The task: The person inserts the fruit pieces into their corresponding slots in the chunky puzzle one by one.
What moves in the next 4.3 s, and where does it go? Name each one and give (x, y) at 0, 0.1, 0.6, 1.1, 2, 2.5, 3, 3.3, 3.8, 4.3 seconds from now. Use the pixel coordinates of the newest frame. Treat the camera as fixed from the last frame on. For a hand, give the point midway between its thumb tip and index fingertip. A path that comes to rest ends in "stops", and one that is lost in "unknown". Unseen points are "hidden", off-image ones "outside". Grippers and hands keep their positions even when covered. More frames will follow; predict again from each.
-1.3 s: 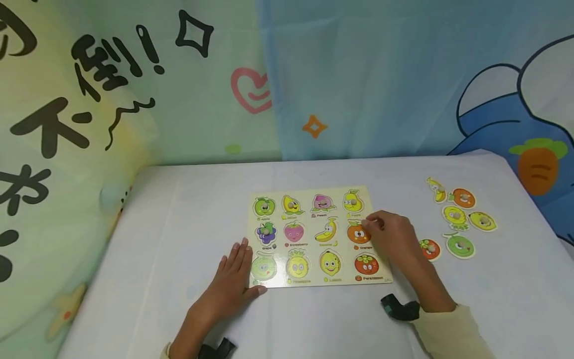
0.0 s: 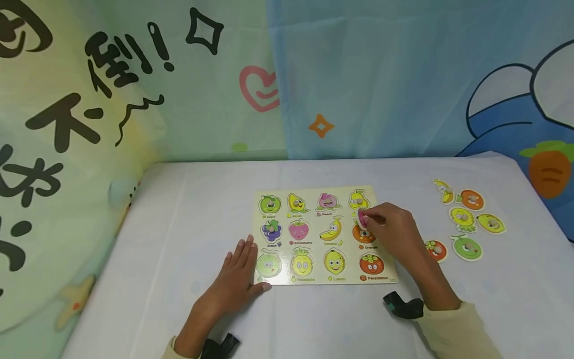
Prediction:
pink strawberry puzzle piece: (363, 218) (353, 218) (308, 229) (299, 230) stops
right hand: (371, 215) (361, 216) (318, 224) (310, 225) (307, 226) (323, 212) (376, 195) (411, 189) (451, 186) (450, 190)

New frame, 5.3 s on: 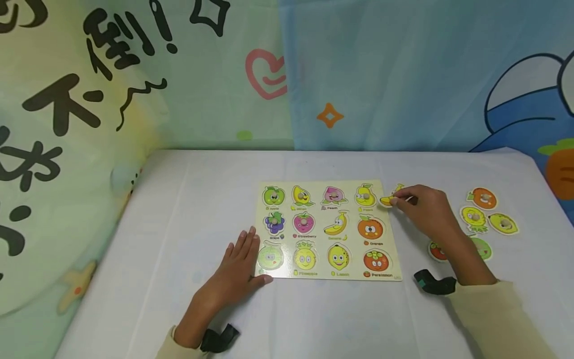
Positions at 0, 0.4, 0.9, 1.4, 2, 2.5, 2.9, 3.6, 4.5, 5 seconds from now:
yellow banana puzzle piece: (393, 197) (361, 210) (338, 225) stops
orange fruit puzzle piece: (484, 198) (484, 198) (484, 198) (484, 198) (484, 198) (484, 198) (484, 198) (484, 198) (480, 197) (440, 199)
right hand: (401, 198) (370, 210) (349, 222) (348, 223) (348, 225) (369, 203) (406, 194) (489, 192) (492, 197) (449, 196)

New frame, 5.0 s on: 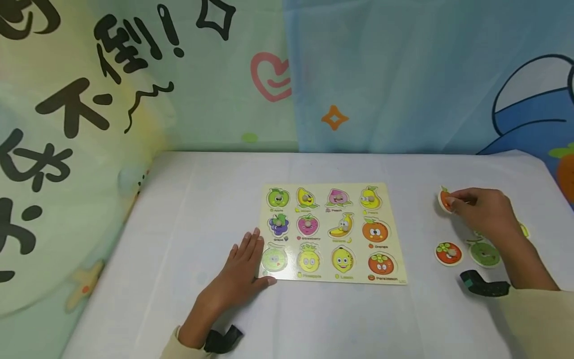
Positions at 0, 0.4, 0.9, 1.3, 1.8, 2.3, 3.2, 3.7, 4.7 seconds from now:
orange fruit puzzle piece: (447, 201) (415, 209) (392, 216) (382, 223) (374, 231) stops
green watermelon puzzle piece: (485, 254) (485, 254) (485, 254) (485, 254) (485, 254) (485, 254) (485, 254) (485, 254) (474, 244)
right hand: (456, 199) (423, 205) (400, 212) (390, 219) (383, 226) (381, 229) (402, 212) (467, 215) (482, 241)

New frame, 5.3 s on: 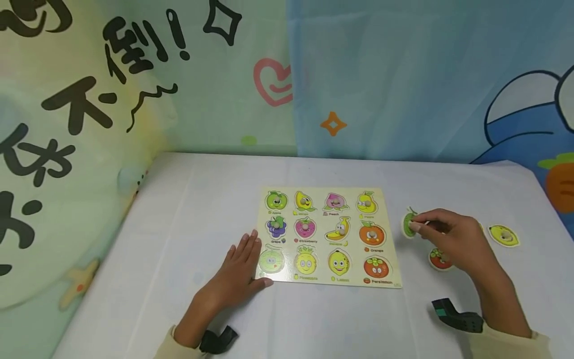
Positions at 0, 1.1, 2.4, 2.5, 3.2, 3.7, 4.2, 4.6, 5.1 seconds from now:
green watermelon puzzle piece: (411, 224) (282, 252) (272, 260) stops
yellow pineapple puzzle piece: (470, 227) (470, 227) (470, 227) (470, 227) (470, 227) (470, 227) (452, 229) (445, 228) (429, 228)
right hand: (418, 222) (294, 249) (290, 249) (297, 241) (423, 207) (476, 223) (463, 226) (455, 222) (435, 220)

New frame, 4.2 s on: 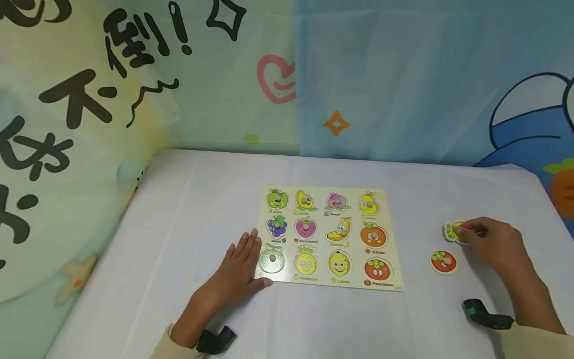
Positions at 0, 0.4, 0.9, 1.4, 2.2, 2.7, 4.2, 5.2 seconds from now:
yellow pineapple puzzle piece: (456, 232) (448, 232) (432, 231) (380, 236) (316, 252) (306, 263) stops
right hand: (466, 229) (458, 225) (438, 223) (388, 229) (325, 244) (315, 254) (326, 250) (491, 221)

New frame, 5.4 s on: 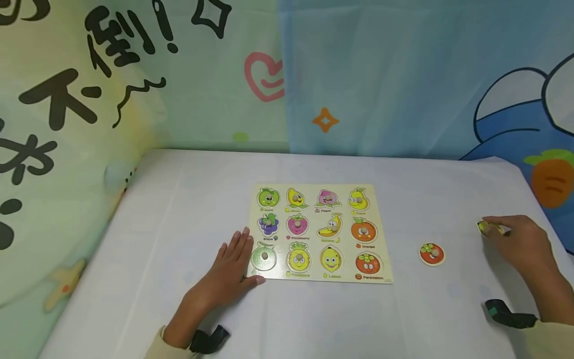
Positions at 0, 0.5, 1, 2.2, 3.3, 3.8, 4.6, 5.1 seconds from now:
yellow lemon puzzle piece: (490, 229) (488, 230) (472, 220) (364, 238) (331, 258) stops
right hand: (493, 224) (500, 228) (482, 219) (373, 238) (341, 256) (339, 256) (351, 250) (398, 240)

